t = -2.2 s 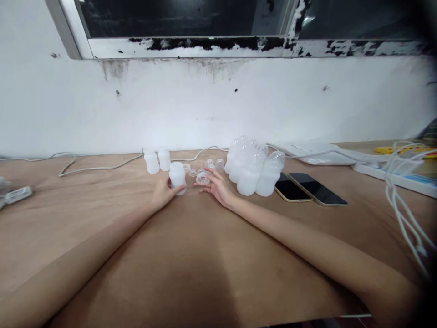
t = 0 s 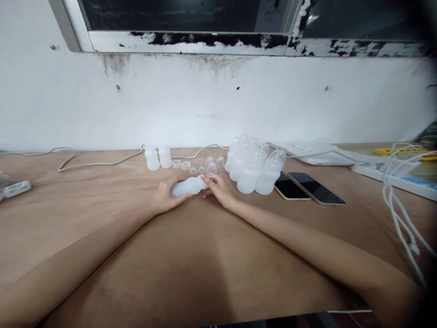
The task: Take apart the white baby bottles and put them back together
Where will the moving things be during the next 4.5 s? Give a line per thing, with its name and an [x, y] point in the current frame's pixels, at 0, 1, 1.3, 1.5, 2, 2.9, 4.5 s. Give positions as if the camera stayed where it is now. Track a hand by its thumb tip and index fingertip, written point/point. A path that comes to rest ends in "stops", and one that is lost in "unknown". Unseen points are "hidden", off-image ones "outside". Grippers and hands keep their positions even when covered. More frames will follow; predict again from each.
white baby bottle body: [187, 187] [183, 183] [190, 192] [185, 184] [186, 188] [182, 179] [185, 182]
screw ring with clear nipple: [203, 182] [198, 175] [206, 187] [201, 178] [202, 184] [195, 168] [201, 174]
left hand: [191, 194]/[187, 181] [189, 186]/[186, 180] [193, 201]/[190, 184] [191, 191]/[188, 179] [191, 194]/[189, 184] [187, 180]/[184, 175] [190, 187]/[186, 178]
right hand: [202, 176]/[200, 180] [202, 177]/[197, 172] [201, 178]/[196, 176] [204, 177]/[196, 171] [202, 179]/[199, 183] [206, 179]/[204, 164] [204, 178]/[204, 169]

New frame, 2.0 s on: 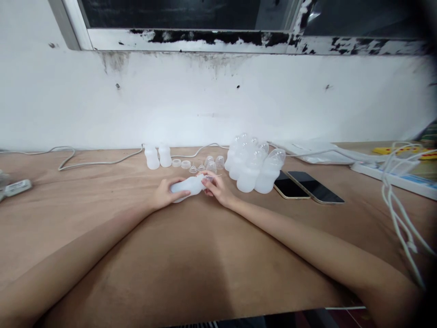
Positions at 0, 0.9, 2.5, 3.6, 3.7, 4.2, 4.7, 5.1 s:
white baby bottle body: [186, 187] [182, 177] [185, 181] [190, 184] [192, 181] [219, 168] [221, 169] [223, 167]
screw ring with clear nipple: [202, 182] [194, 166] [201, 173] [203, 169] [203, 167] [212, 161] [220, 155] [227, 151]
clear dome bottle cap: [211, 167] [210, 168] [209, 172] [206, 165] [206, 164] [224, 147] [226, 147] [228, 146]
left hand: [191, 193]/[189, 183] [186, 179]/[184, 173] [189, 186]/[186, 176] [191, 180]/[195, 184] [193, 185]/[192, 178] [193, 188]/[191, 182] [193, 190]/[192, 183] [193, 204]/[195, 185]
right hand: [201, 178]/[199, 182] [205, 177]/[204, 163] [204, 177]/[204, 168] [199, 175]/[199, 163] [200, 173]/[199, 158] [220, 159]/[216, 146] [222, 157]/[216, 145] [192, 199]/[192, 185]

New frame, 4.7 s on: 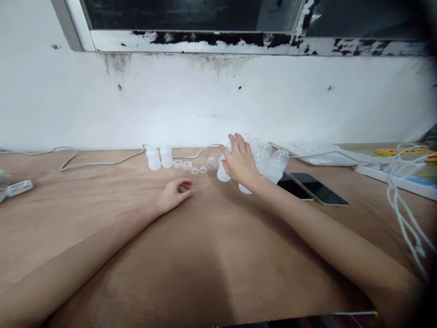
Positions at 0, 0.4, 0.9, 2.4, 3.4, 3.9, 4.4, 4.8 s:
translucent screw ring: [187, 165] [187, 165] [187, 165] [188, 186] [185, 184] [194, 190] [189, 188] [191, 188]
clear silicone nipple: [195, 170] [195, 170] [195, 170] [193, 179] [198, 187] [199, 186] [200, 182] [193, 186]
left hand: [194, 191]/[193, 184] [194, 206]/[197, 186] [195, 203]/[196, 186] [186, 189]/[187, 190] [187, 190]/[187, 178] [195, 200]/[194, 186] [191, 195]/[189, 185] [193, 195]/[191, 184]
right hand: [224, 158]/[218, 146] [193, 200]/[193, 186] [194, 199]/[193, 186] [192, 177]/[192, 180] [196, 191]/[195, 182] [200, 189]/[194, 184] [201, 184]/[195, 173] [200, 187]/[188, 180]

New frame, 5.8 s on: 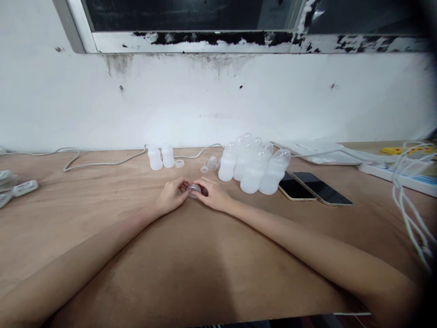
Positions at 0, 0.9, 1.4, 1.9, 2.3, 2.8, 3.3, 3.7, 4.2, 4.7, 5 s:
white baby bottle body: [155, 158] [155, 158] [155, 158] [155, 158] [155, 158] [155, 158] [154, 157] [179, 178] [188, 177] [185, 180] [182, 184]
translucent screw ring: [195, 190] [195, 192] [195, 191] [194, 192] [196, 189] [195, 188] [197, 184] [199, 180] [203, 174] [201, 173] [199, 179]
clear silicone nipple: [195, 189] [196, 189] [195, 189] [194, 189] [196, 188] [196, 187] [199, 183] [201, 178] [205, 173] [206, 171] [205, 179]
left hand: [191, 190]/[193, 186] [193, 192]/[195, 191] [191, 190]/[191, 189] [192, 189]/[191, 189] [192, 191]/[192, 188] [185, 182]/[181, 175] [161, 163]/[153, 157] [185, 188]/[180, 178] [191, 190]/[189, 175] [188, 189]/[186, 174] [185, 185]/[186, 176]
right hand: [194, 192]/[192, 187] [199, 190]/[197, 192] [198, 187]/[192, 187] [198, 188]/[193, 189] [198, 191]/[192, 185] [198, 189]/[190, 183] [199, 178]/[195, 178] [202, 174]/[202, 170] [206, 173]/[205, 168] [206, 175]/[207, 169] [203, 186]/[201, 172]

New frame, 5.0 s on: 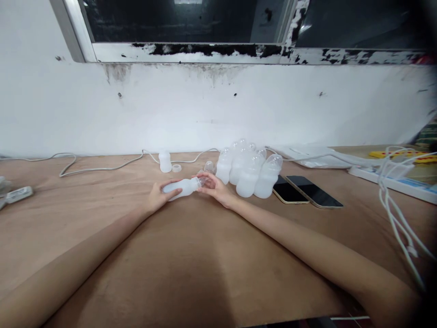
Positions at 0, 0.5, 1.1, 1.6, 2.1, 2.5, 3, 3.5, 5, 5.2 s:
white baby bottle body: [179, 189] [177, 190] [184, 191] [184, 191] [183, 191] [185, 193] [184, 193] [189, 196] [171, 177] [171, 177]
translucent screw ring: [195, 184] [195, 186] [200, 187] [199, 187] [198, 187] [200, 191] [197, 191] [201, 194] [181, 169] [180, 168]
left hand: [182, 189]/[183, 181] [181, 189]/[180, 184] [186, 197]/[185, 182] [186, 198]/[185, 182] [186, 197]/[185, 183] [186, 200]/[185, 186] [185, 200]/[182, 189] [187, 201]/[185, 192] [175, 183]/[167, 178] [175, 182]/[166, 177]
right hand: [199, 191]/[198, 177] [197, 194]/[195, 180] [202, 181]/[197, 180] [199, 184]/[198, 185] [199, 185]/[197, 184] [198, 185]/[202, 196] stops

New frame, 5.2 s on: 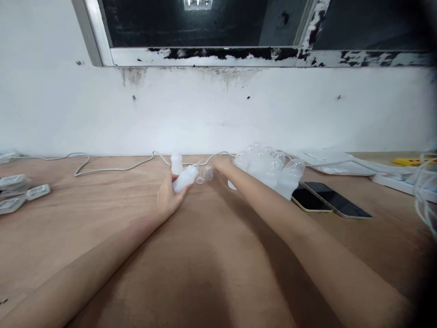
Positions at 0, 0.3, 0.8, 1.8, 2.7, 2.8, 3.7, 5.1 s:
white baby bottle body: [184, 179] [184, 178] [192, 188] [193, 196] [238, 189] [241, 189] [245, 185] [245, 185]
translucent screw ring: [194, 170] [193, 167] [206, 181] [210, 190] [242, 172] [244, 169] [249, 166] [249, 166]
clear silicone nipple: hidden [196, 162] [211, 178] [216, 188] hidden hidden [251, 159] [251, 159]
clear dome bottle cap: [214, 166] [213, 168] [218, 184] [220, 188] [245, 162] [246, 162] [251, 160] [251, 160]
left hand: [189, 185]/[179, 179] [188, 183]/[180, 178] [197, 195]/[192, 183] [200, 200]/[199, 191] [206, 206]/[206, 195] [206, 206]/[206, 195] [204, 216]/[210, 200] [190, 176]/[192, 171]
right hand: [211, 167]/[212, 163] [209, 170]/[207, 163] [224, 179]/[219, 184] [218, 195]/[214, 182] [238, 172]/[238, 162] [241, 171]/[243, 160] [211, 208]/[204, 192] [198, 177]/[200, 177]

